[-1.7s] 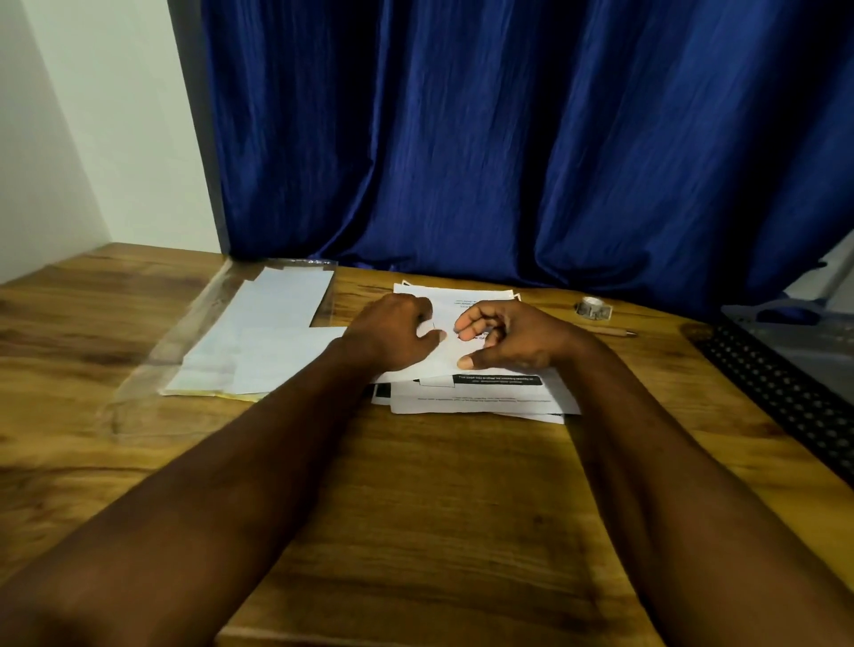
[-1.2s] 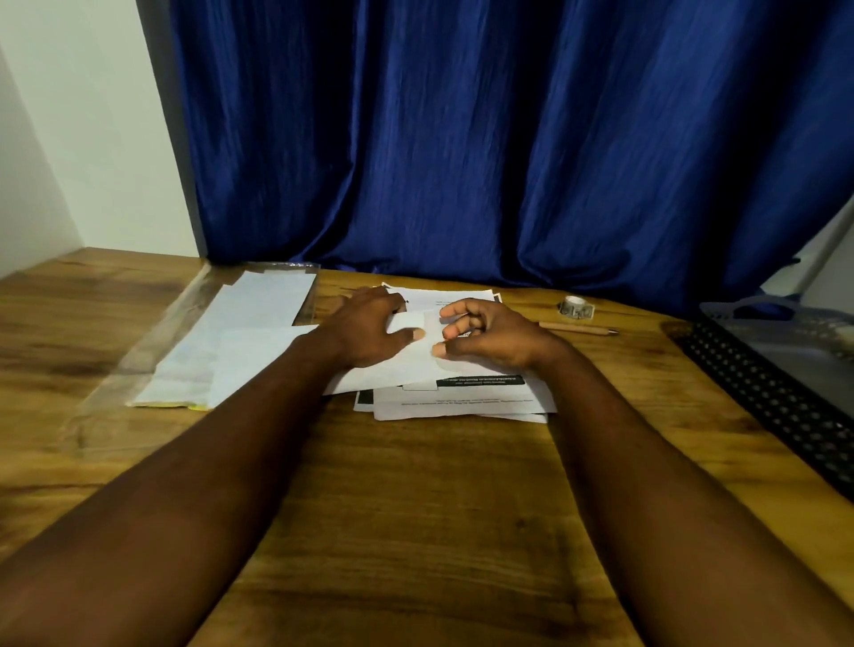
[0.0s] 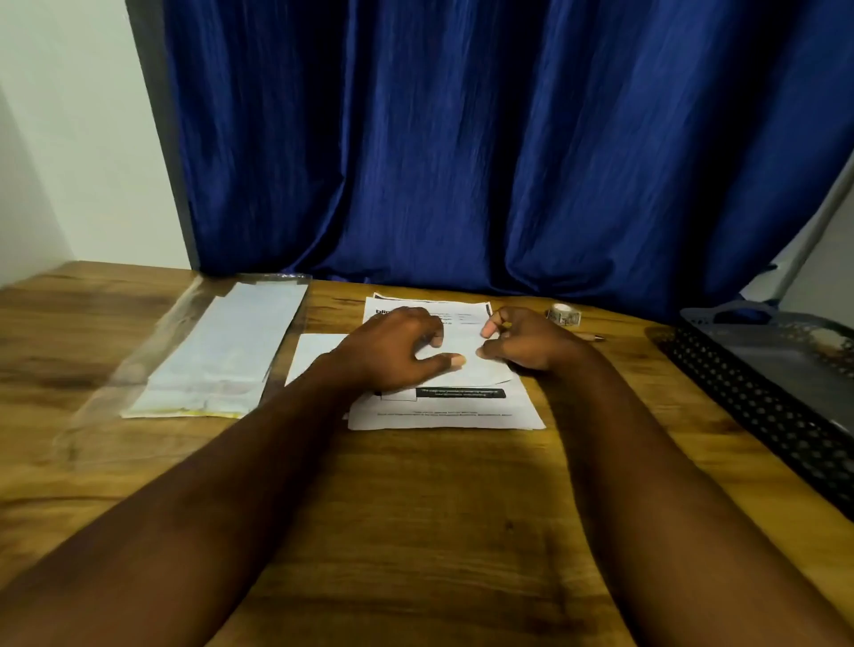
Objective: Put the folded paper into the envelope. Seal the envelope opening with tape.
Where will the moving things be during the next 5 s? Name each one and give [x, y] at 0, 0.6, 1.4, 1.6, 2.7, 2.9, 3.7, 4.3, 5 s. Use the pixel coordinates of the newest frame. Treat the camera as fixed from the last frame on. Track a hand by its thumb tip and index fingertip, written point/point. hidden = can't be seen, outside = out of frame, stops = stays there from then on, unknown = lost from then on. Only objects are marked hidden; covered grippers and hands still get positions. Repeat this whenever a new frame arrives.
white envelope: [407, 363] [386, 363] [383, 361] [395, 360] [403, 361] [403, 361] [403, 361] [367, 360] [363, 345]
small roll of printed tape: [564, 316] [556, 309] [541, 302] [480, 291] [409, 292] [410, 295] [417, 311] [503, 308] hidden
left hand: [463, 358]/[438, 347] [470, 352]/[456, 335] [464, 343]/[452, 320] [438, 308]/[428, 295] [390, 283]/[407, 297] [392, 284]/[409, 299] [403, 289]/[412, 307] [463, 347]/[445, 318] [447, 327]/[448, 301]
right hand: [476, 352]/[484, 339] [543, 310]/[559, 290] [546, 311]/[555, 298] [484, 302]/[491, 286] [432, 294]/[431, 291] [436, 298]/[437, 295] [435, 323]/[426, 321] [507, 310]/[508, 304] [478, 317]/[474, 315]

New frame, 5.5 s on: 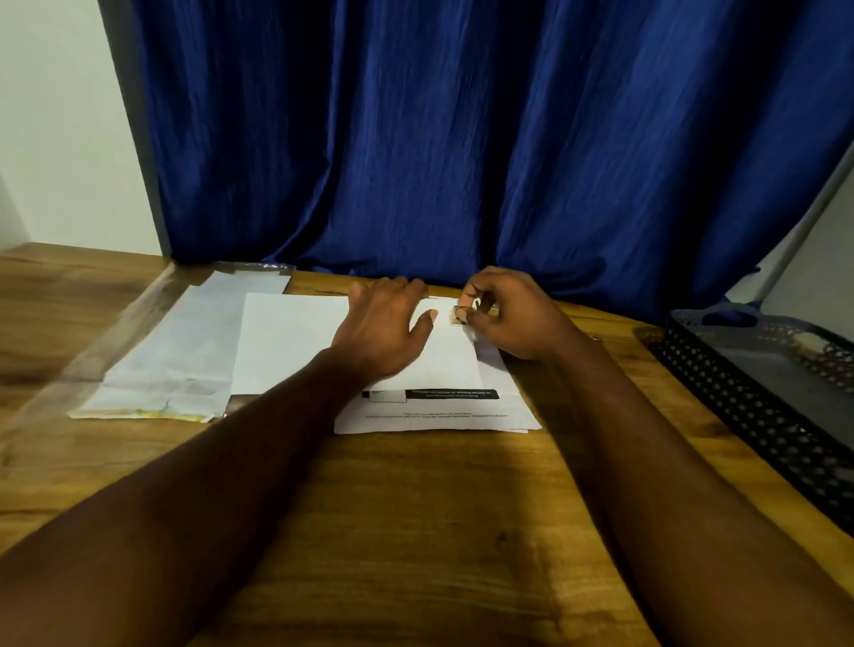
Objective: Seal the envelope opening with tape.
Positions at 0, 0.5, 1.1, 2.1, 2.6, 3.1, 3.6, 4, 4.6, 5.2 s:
white envelope: [334, 341] [334, 336] [334, 337] [339, 339] [341, 340] [336, 341] [335, 342] [341, 342] [418, 246] [421, 270]
stamp-like piece of tape: [458, 316] [456, 316] [456, 316] [459, 319] [462, 323] [457, 315] [458, 313] [461, 315] [501, 282] [481, 341]
left hand: [432, 308]/[423, 298] [445, 317]/[426, 297] [449, 314]/[427, 297] [449, 321]/[428, 304] [452, 324]/[429, 307] [446, 321]/[424, 301] [447, 321]/[425, 300] [451, 321]/[429, 297] [416, 271]/[367, 253] [402, 285]/[400, 273]
right hand: [462, 315]/[461, 310] [454, 312]/[457, 311] [459, 316]/[460, 312] [464, 323]/[466, 291] [463, 314]/[457, 315] [454, 325]/[451, 314] [456, 317]/[452, 310] [461, 306]/[455, 308] [505, 278]/[499, 279] [482, 280]/[469, 294]

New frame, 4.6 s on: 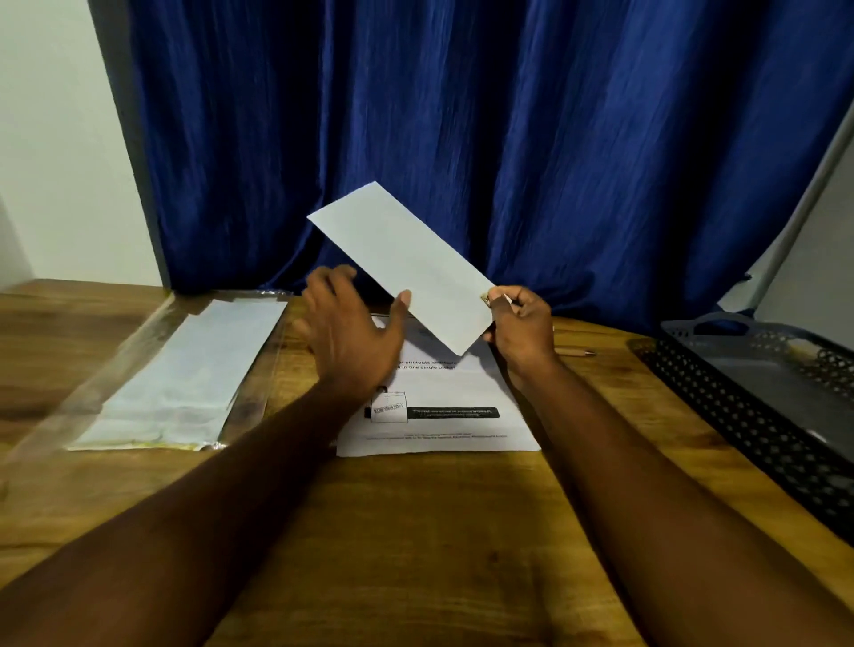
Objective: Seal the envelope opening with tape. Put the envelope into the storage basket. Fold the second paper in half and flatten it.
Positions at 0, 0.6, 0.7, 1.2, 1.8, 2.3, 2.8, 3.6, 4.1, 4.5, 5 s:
white envelope: [407, 267] [411, 290] [425, 300] [487, 279] [801, 311] [799, 420] [779, 400] stops
stamp-like piece of tape: [490, 299] [472, 357] [477, 375] [523, 366] [735, 431] outside hidden hidden hidden hidden hidden
printed Blinkit paper sheet: [436, 387] [436, 387] [436, 387] [436, 387] [436, 387] [436, 387] [436, 387] [420, 381] [408, 380] stops
left hand: [404, 292]/[356, 276] [392, 306]/[390, 294] [404, 314]/[403, 304] [441, 290]/[436, 305] [726, 313]/[689, 343] [742, 358]/[713, 376] [687, 350]/[669, 359] [386, 332]/[363, 326] [393, 337]/[361, 302] [370, 335]/[354, 300] [343, 336]/[361, 311]
right hand: [493, 295]/[488, 296] [470, 297]/[459, 312] [463, 299]/[453, 313] [516, 285]/[506, 286] outside/[852, 310] outside [745, 336]/[741, 328] [427, 356]/[433, 343] [426, 349]/[433, 340] [423, 352]/[430, 340] [430, 342]/[456, 273]

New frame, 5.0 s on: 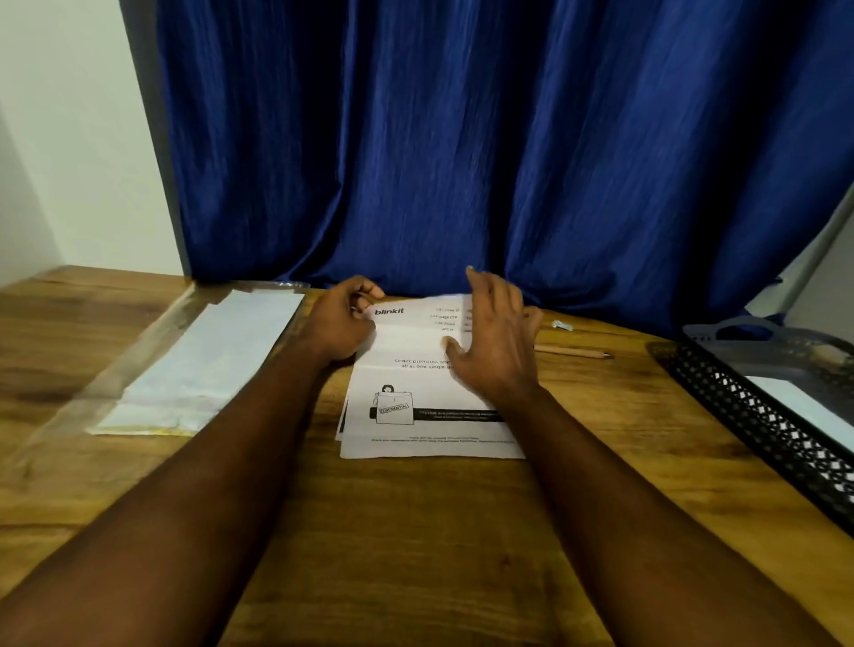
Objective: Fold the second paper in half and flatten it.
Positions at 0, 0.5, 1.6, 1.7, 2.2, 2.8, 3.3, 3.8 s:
printed Blinkit paper sheet: [424, 375] [428, 393] [433, 392] [433, 393] [434, 381] [437, 367] [430, 379] [437, 381]
left hand: [360, 331]/[378, 307] [372, 337]/[388, 335] [412, 346]/[393, 327] [416, 347]/[394, 327] [427, 361]/[409, 301] [397, 339]/[405, 330] [422, 356]/[410, 351] [433, 360]/[416, 325]
right hand: [447, 340]/[476, 271] [448, 350]/[454, 355] [455, 346]/[480, 335] [450, 351]/[477, 330] [467, 331]/[468, 327] [477, 339]/[463, 329] [449, 343]/[448, 339] [456, 354]/[467, 331]

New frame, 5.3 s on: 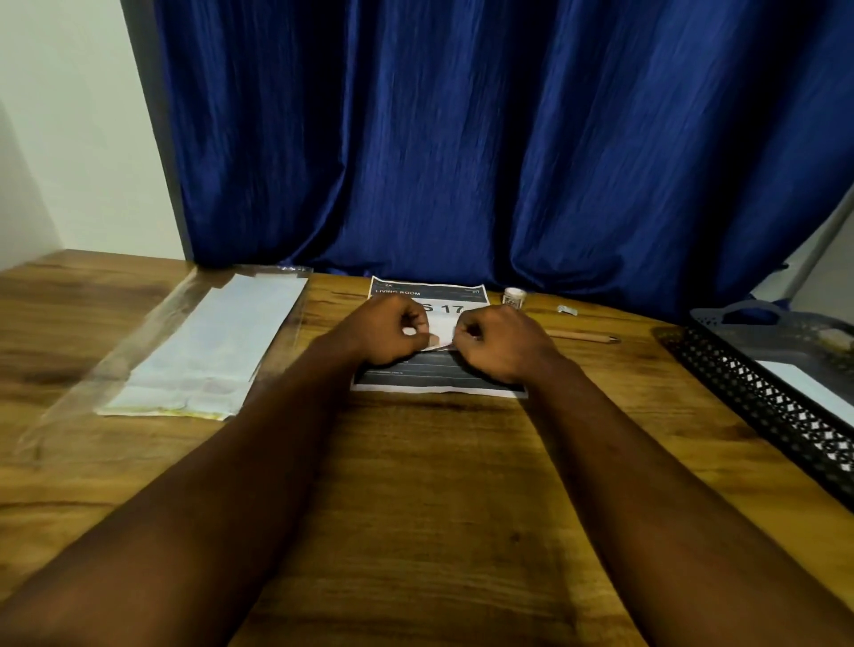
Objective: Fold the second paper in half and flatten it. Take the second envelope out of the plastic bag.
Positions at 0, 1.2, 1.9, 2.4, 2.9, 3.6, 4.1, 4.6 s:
printed Blinkit paper sheet: [440, 339] [444, 344] [468, 365] [428, 364] stops
white envelope: hidden hidden hidden [187, 361] [177, 353] [176, 351] [86, 400] [80, 372]
clear plastic bag of envelopes: [204, 350] [204, 350] [204, 350] [181, 391] [170, 391] [172, 386] [165, 390] [178, 384]
left hand: [431, 335]/[425, 338] [442, 351]/[426, 334] [265, 371]/[268, 352] [166, 410]/[202, 374] [172, 365]/[192, 357] [183, 346]/[193, 343] [152, 346]/[190, 346] [147, 377]/[165, 368]
right hand: [459, 337]/[463, 344] [464, 333]/[469, 337] [364, 364]/[367, 358] [208, 405]/[196, 375] [224, 400]/[214, 375] [224, 380]/[217, 362] [189, 349]/[182, 344] [226, 304]/[213, 307]

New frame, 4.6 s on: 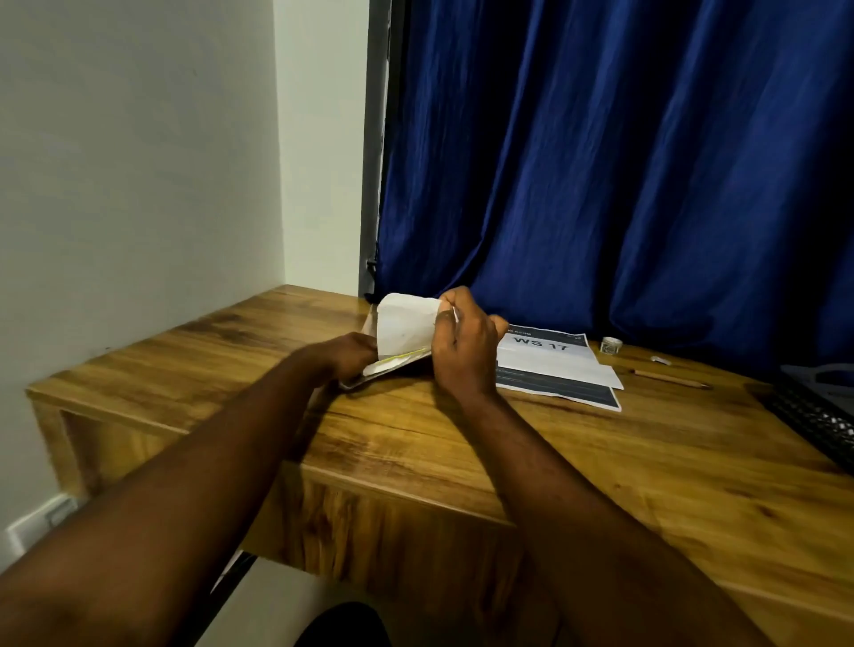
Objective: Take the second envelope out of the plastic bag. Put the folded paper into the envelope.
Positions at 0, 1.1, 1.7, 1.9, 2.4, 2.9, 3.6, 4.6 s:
printed Blinkit paper sheet: [556, 367] [556, 367] [556, 367] [556, 367] [556, 367] hidden hidden [592, 344]
white envelope: [406, 326] [475, 288] [509, 309] [521, 309] [543, 301] [529, 348] [502, 350] [491, 348]
clear plastic bag of envelopes: [387, 363] [399, 363] [397, 363] [403, 363] [399, 345] stops
left hand: [369, 356]/[373, 355] [372, 375]/[371, 360] [430, 344]/[399, 355] [438, 329]/[417, 338] [468, 278]/[492, 300] [476, 318]/[469, 306] [569, 390]/[558, 318] [546, 386]/[546, 322]
right hand: [453, 307]/[441, 309] [579, 239]/[570, 236] [614, 309]/[603, 299] [623, 308]/[617, 299] [634, 307]/[629, 297] [614, 322]/[597, 324] [572, 352]/[569, 337] [553, 365]/[563, 339]

